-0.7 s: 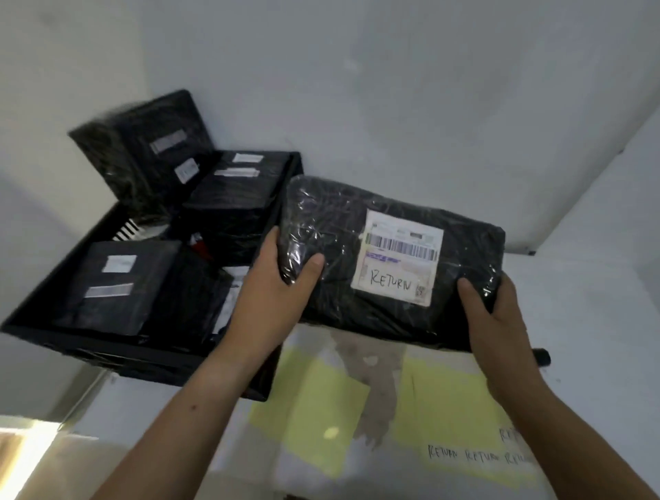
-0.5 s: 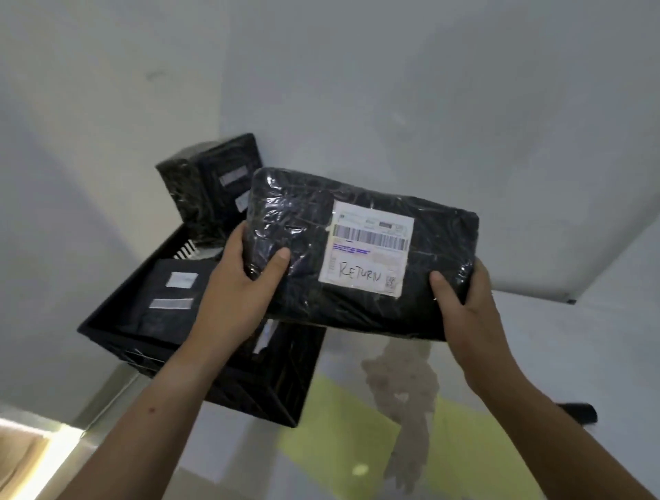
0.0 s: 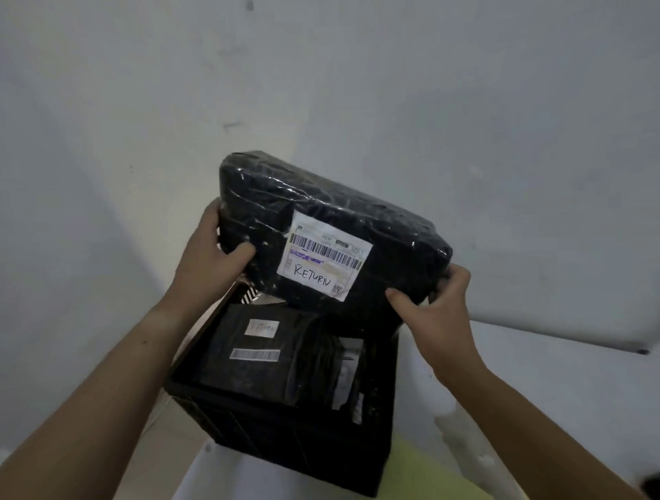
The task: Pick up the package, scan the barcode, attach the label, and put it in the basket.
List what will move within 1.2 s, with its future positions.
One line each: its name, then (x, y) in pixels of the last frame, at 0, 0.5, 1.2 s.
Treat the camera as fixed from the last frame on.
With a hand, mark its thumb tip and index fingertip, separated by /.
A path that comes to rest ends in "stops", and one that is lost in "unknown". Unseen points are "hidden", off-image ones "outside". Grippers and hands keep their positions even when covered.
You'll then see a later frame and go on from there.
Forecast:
black plastic-wrapped flat package with RETURN label: (332, 242) (361, 289) (337, 313)
left hand: (248, 245)/(245, 201) (326, 235)/(349, 201) (331, 252)/(338, 236)
right hand: (390, 292)/(427, 269) (328, 420)/(389, 352) (315, 393)/(371, 321)

